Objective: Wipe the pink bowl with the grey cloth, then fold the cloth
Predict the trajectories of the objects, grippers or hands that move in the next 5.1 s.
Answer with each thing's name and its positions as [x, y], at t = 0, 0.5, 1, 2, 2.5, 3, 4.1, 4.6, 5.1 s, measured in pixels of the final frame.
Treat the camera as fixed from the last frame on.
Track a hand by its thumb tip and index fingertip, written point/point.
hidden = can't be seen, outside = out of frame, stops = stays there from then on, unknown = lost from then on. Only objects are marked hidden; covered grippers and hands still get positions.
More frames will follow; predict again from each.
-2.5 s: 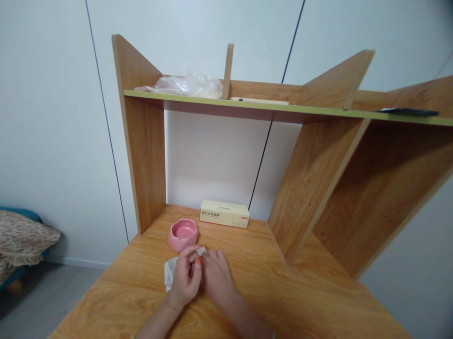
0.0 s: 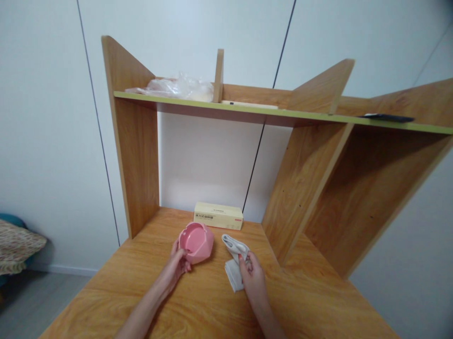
pink bowl: [196, 243] [206, 261] [202, 260] [212, 268] [218, 258] [215, 261] [215, 263] [218, 257] [217, 264]
grey cloth: [235, 259] [229, 258] [226, 255] [233, 267] [227, 273] [229, 270] [230, 269] [226, 273] hidden
left hand: [189, 250]/[186, 236] [200, 256]/[198, 242] [201, 258]/[198, 240] [212, 285]/[216, 252] [218, 283]/[201, 239] [215, 280]/[208, 251] [213, 282]/[209, 246] [216, 279]/[202, 241] [214, 288]/[210, 247]
right hand: [240, 257]/[239, 260] [235, 261]/[230, 252] [227, 268]/[220, 256] [225, 266]/[231, 249] [229, 265]/[231, 247] [231, 262]/[240, 244] [231, 264]/[242, 243] [234, 262]/[238, 245] unknown

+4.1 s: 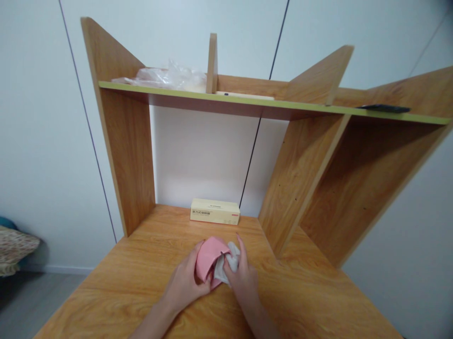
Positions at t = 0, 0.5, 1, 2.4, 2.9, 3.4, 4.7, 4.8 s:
left hand: [209, 277]/[206, 242] [212, 274]/[198, 238] [211, 283]/[206, 243] [214, 278]/[201, 240] [205, 282]/[206, 244] [213, 278]/[203, 241] [208, 280]/[207, 247] [201, 265]/[198, 242]

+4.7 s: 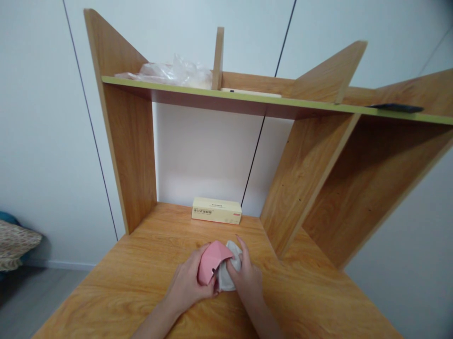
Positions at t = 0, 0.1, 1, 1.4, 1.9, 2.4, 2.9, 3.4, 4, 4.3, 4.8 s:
pink bowl: [214, 261] [208, 258] [204, 242] [213, 243] [254, 251] stops
grey cloth: [228, 268] [225, 270] [204, 285] [204, 285] [204, 285] [204, 285] [201, 276] [226, 272] [236, 297] [241, 301] [245, 299]
left hand: [211, 279]/[210, 246] [203, 264]/[201, 242] [198, 247]/[188, 236] [198, 250]/[195, 234] [189, 245]/[193, 240] [186, 249]/[190, 244] [186, 254]/[187, 259] [194, 270]/[195, 269] [194, 268]/[198, 260] [209, 282]/[221, 279] [225, 311]/[238, 302]

